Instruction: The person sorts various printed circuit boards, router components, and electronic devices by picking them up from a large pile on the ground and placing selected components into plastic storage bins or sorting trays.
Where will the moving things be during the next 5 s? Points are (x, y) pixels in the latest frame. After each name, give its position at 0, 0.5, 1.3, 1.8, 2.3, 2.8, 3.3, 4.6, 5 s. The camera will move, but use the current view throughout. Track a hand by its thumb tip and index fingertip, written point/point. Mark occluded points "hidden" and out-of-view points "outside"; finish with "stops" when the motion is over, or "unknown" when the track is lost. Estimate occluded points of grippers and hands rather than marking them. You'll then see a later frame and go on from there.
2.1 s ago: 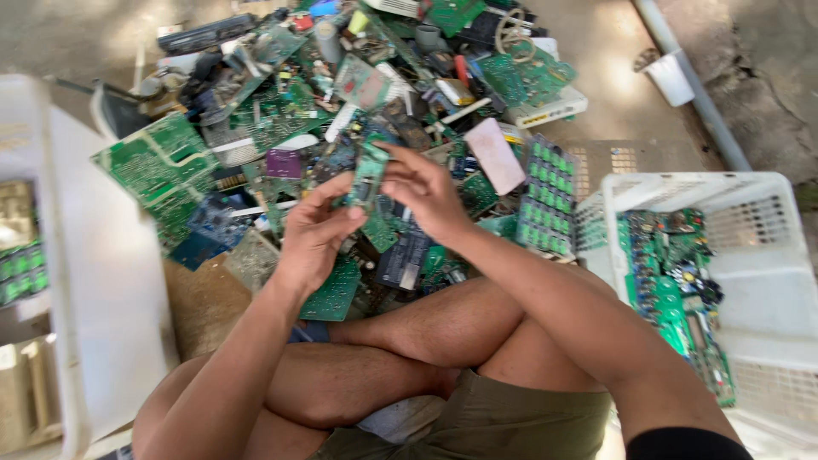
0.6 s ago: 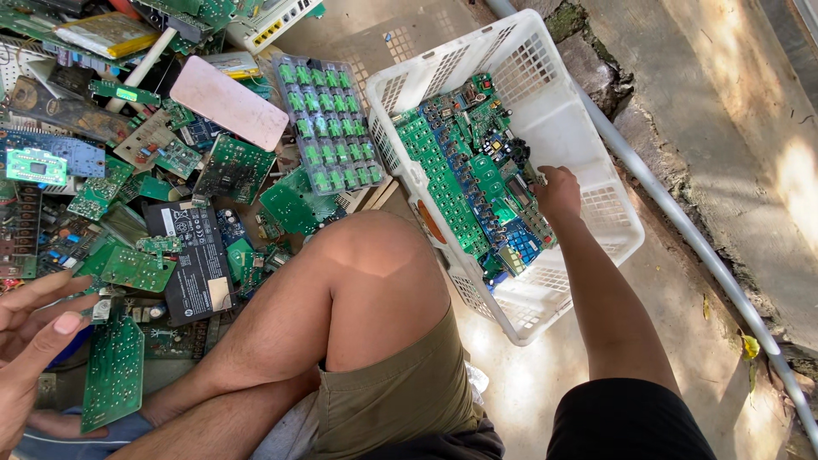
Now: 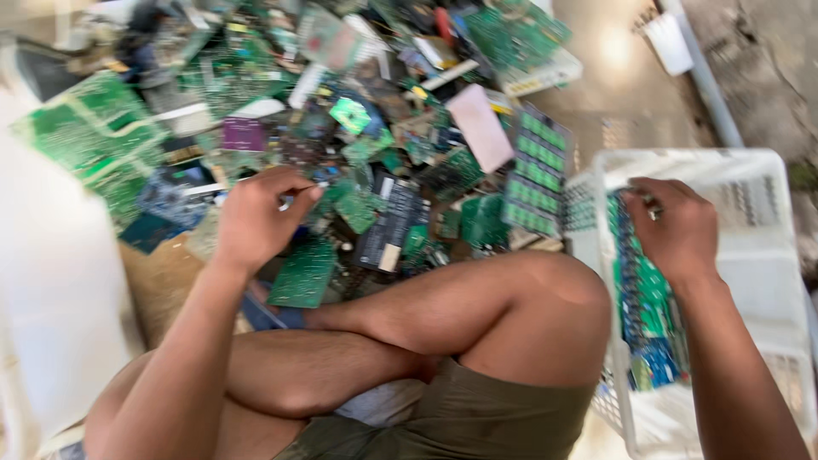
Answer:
green and tan circuit board with white connectors: (357, 208) (361, 195) (372, 161) (356, 164) (360, 161) (368, 159) (358, 161) (358, 170) (391, 121)
tiny green circuit board: hidden hidden (345, 183) (340, 180) (322, 179) (324, 183) (332, 153) (338, 179) (419, 118)
left hand: (316, 192)/(317, 185) (281, 220)/(281, 188) (314, 201)/(319, 179) (323, 193)/(326, 175) (306, 184)/(318, 163) (308, 186)/(322, 163) (313, 176)/(314, 155) (332, 197)/(325, 181) (325, 204)/(328, 182)
right hand: (626, 198)/(629, 187) (338, 230)/(360, 182) (363, 173)/(371, 139) (349, 175)/(356, 136) (356, 168)/(361, 130) (372, 167)/(369, 134) (362, 168)/(359, 151) (359, 181)/(359, 154) (419, 144)/(421, 96)

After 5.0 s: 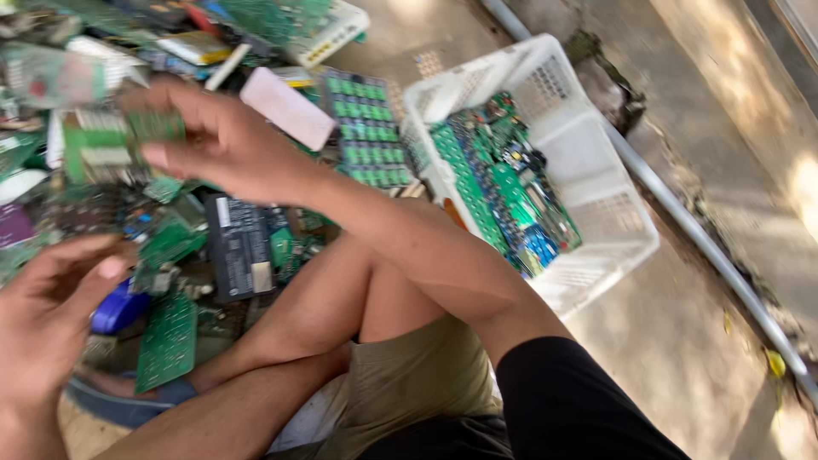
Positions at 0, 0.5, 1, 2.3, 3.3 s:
green and tan circuit board with white connectors: (100, 146) (548, 126) (528, 170) hidden hidden
pink phone: (288, 109) (288, 109) (288, 109) (289, 115) (101, 236)
left hand: (121, 264)/(115, 238) (130, 268)/(127, 244) (147, 272)/(140, 250) (136, 289)/(126, 266) outside
right hand: (162, 157)/(135, 103) (548, 131)/(554, 125) (532, 172)/(540, 169) (248, 122)/(277, 85) (169, 245)/(141, 215)

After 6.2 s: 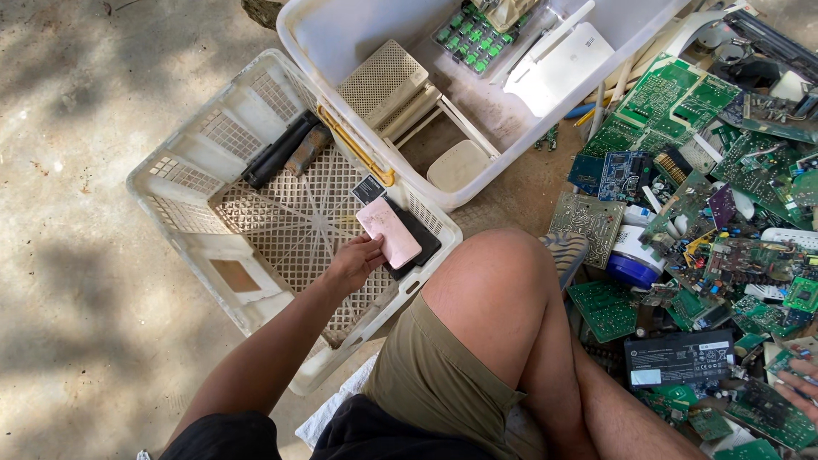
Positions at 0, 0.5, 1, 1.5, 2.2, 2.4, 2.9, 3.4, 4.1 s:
pink phone: (389, 233) (406, 226) (414, 222) stops
flat black laptop battery: (679, 359) (679, 359) (679, 359) (679, 359) (709, 354) (721, 358) outside outside outside
left hand: (382, 234)/(381, 236) (405, 237)/(403, 249) (430, 187)/(420, 220) (790, 328)/(783, 308) (707, 310)/(705, 283) (750, 296)/(724, 276) outside outside outside

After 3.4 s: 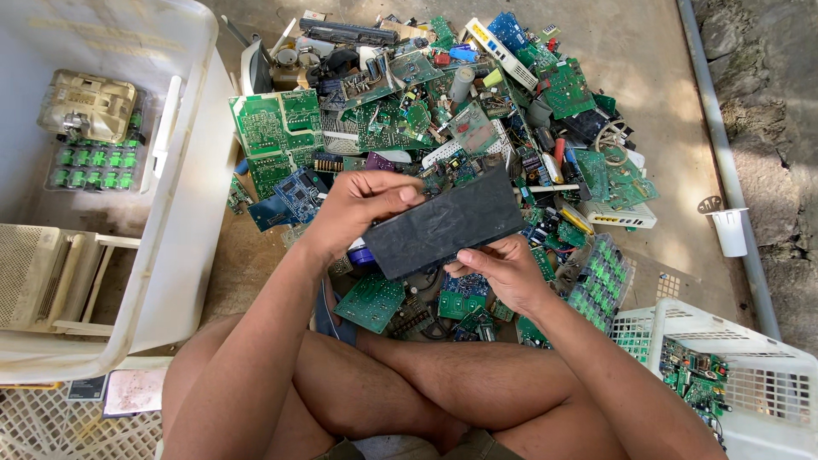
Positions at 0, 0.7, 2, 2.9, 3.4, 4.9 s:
flat black laptop battery: (444, 224) (455, 238) outside outside outside outside
left hand: (416, 192)/(422, 182) (422, 222)/(430, 206) outside outside outside/(137, 454) (149, 429)/(143, 415)
right hand: (464, 259)/(454, 244) (492, 250)/(478, 242) (491, 245)/(491, 211) (476, 276)/(472, 240) (476, 281)/(475, 249) (474, 281)/(469, 249)

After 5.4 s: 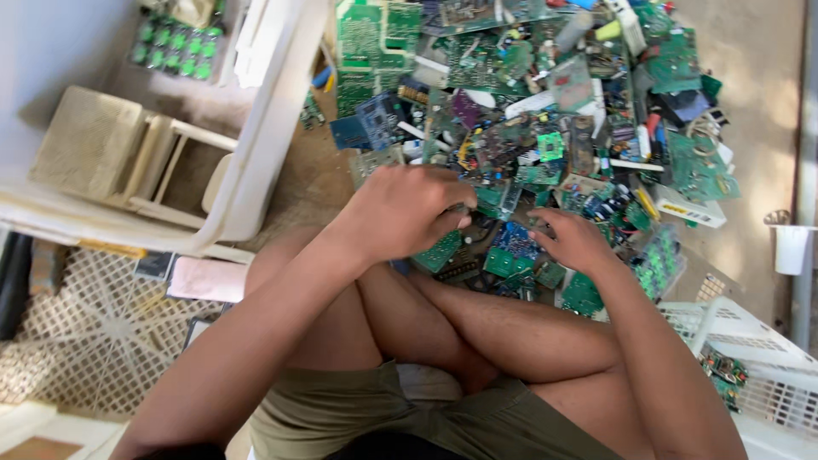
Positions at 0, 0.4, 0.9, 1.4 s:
brown circuit board with components: (504, 143) (504, 143) (500, 140) (518, 190)
left hand: (462, 218)/(472, 198) (484, 168)/(489, 120) (479, 170)/(497, 106) (495, 200)/(561, 149)
right hand: (535, 232)/(528, 211) (551, 216)/(548, 195) (562, 210)/(561, 189) (584, 194)/(560, 175)

